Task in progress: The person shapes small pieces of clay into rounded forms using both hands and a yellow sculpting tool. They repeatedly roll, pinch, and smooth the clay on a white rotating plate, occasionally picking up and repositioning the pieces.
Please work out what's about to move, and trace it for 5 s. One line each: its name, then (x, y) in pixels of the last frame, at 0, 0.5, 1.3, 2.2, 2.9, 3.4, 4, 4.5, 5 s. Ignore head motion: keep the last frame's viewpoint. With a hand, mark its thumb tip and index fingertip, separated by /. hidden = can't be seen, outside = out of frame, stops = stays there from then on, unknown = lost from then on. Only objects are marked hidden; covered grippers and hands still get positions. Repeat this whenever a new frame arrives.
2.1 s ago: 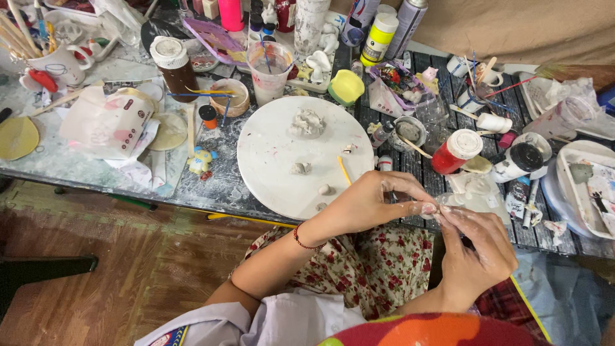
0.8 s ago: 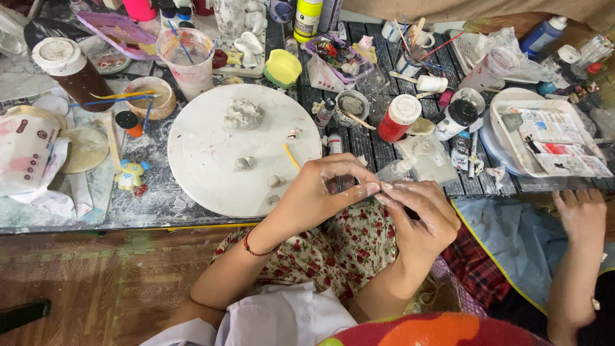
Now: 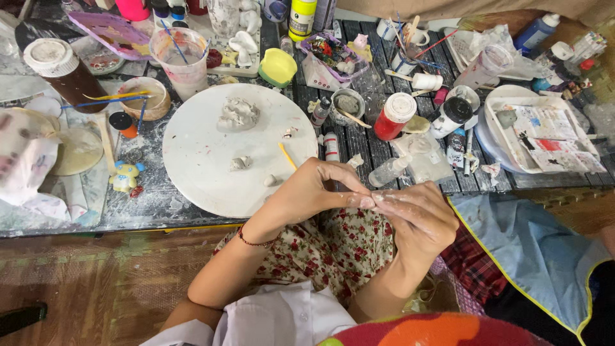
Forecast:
tiny grey clay piece: (373, 200) (386, 193) (376, 182) (383, 182) (372, 194) (358, 187) (342, 180) stops
left hand: (363, 204)/(367, 198) (374, 190)/(364, 192) (350, 146)/(362, 168) (349, 166)/(357, 165) (357, 192)/(333, 160) (361, 175)/(354, 151) (335, 175)/(343, 174) (327, 176)/(335, 179) (329, 180)/(336, 180)
right hand: (374, 206)/(384, 198) (387, 189)/(391, 188) (374, 180)/(390, 176) (388, 179)/(395, 181) (373, 190)/(387, 192) (406, 186)/(394, 192) (342, 184)/(354, 181) stops

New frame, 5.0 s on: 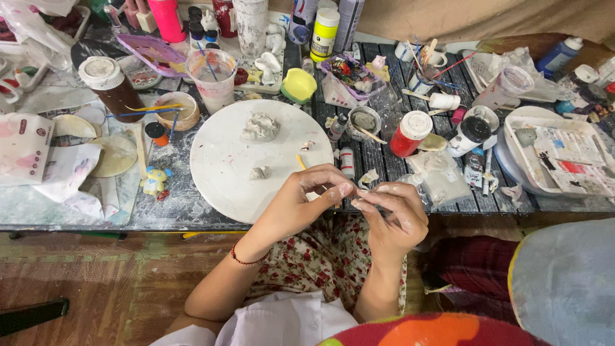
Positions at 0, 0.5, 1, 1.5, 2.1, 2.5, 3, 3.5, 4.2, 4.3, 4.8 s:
tiny grey clay piece: (356, 195) (357, 194) (358, 199) (357, 199) (357, 197) (359, 198) (357, 204) (338, 242) (330, 241) stops
left hand: (345, 193)/(352, 193) (348, 200)/(354, 195) (349, 203)/(352, 197) (349, 201)/(353, 195) (348, 201)/(352, 195) (349, 202)/(354, 197) (348, 206)/(349, 200) (324, 244)/(328, 238) (318, 246)/(322, 236) stops
right hand: (353, 199)/(367, 191) (354, 201)/(368, 192) (357, 205)/(370, 198) (356, 202)/(369, 196) (358, 203)/(369, 196) (358, 206)/(370, 198) (355, 208)/(368, 201) (338, 247)/(346, 242) (335, 246)/(341, 237) stops

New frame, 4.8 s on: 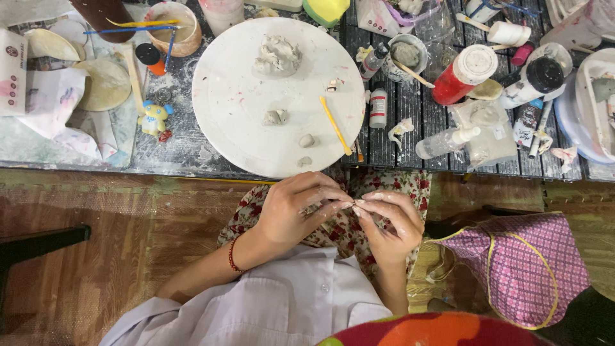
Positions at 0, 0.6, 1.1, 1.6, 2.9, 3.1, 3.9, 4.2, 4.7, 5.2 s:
small grey clay ball: (307, 140) (307, 140) (307, 140) (307, 140) (307, 140) (307, 140) (329, 169) (343, 186) (352, 199) (354, 201)
left hand: (342, 208)/(346, 198) (338, 212)/(347, 204) (338, 210)/(347, 204) (339, 211)/(348, 202) (288, 166)/(294, 141) (289, 164)/(292, 137) (320, 179)/(324, 140) (334, 197)/(344, 168) (344, 210)/(357, 187) (346, 210)/(360, 188)

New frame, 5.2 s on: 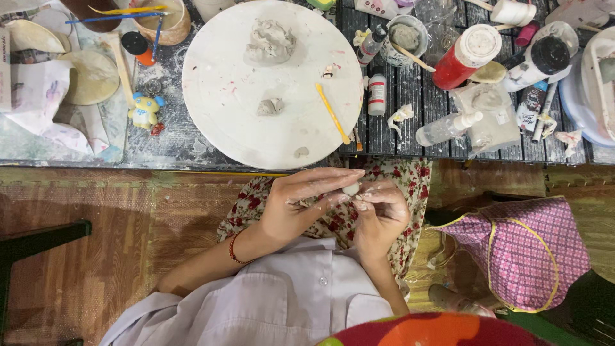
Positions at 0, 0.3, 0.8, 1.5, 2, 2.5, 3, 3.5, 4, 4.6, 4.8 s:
tiny grey clay piece: (355, 198) (357, 197) (353, 192) (358, 185) (360, 192) (359, 195) stops
left hand: (343, 198)/(356, 175) (343, 201)/(356, 176) (339, 198)/(348, 171) (342, 196)/(352, 171) (341, 194)/(356, 179) (341, 194)/(357, 181) (341, 196)/(355, 181) (341, 207)/(357, 180) stops

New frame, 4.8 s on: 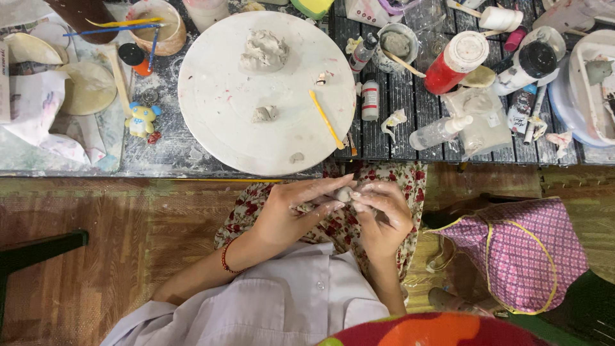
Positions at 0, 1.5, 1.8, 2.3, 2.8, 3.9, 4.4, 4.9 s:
left hand: (335, 210)/(350, 174) (332, 212)/(351, 184) (334, 212)/(351, 186) (337, 212)/(352, 185) (338, 211)/(353, 185) (334, 216)/(349, 191) stops
right hand: (355, 200)/(359, 194) (349, 205)/(360, 198) (348, 206)/(361, 198) (348, 206)/(360, 200) (349, 205)/(361, 199) (354, 203)/(368, 192) (355, 204)/(371, 193) (358, 203)/(373, 193)

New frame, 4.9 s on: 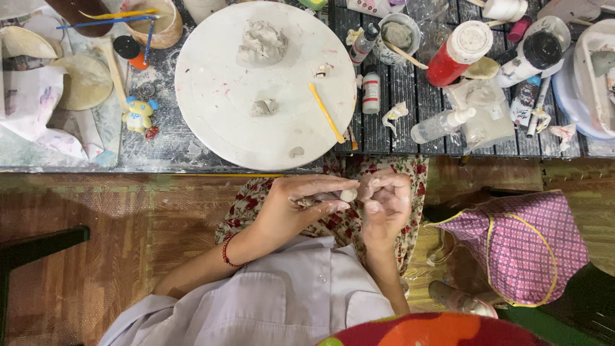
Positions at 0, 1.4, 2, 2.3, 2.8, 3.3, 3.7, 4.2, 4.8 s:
small grey clay ball: (348, 195) (287, 143) (306, 154) (318, 165) (324, 171) (325, 173) (324, 178) (330, 181) (331, 180)
left hand: (341, 208)/(352, 184) (283, 156)/(288, 132) (302, 169)/(296, 141) (310, 177)/(306, 145) (314, 186)/(320, 153) (314, 187)/(322, 155) (316, 191)/(322, 152) (320, 197)/(328, 159) (322, 194)/(326, 160)
right hand: (361, 194)/(375, 184) (329, 160)/(337, 156) (316, 165)/(322, 154) (321, 174)/(334, 166) (326, 179)/(334, 174) (324, 180)/(336, 174) (321, 192)/(334, 174) (328, 190)/(340, 180) (329, 191)/(345, 181)

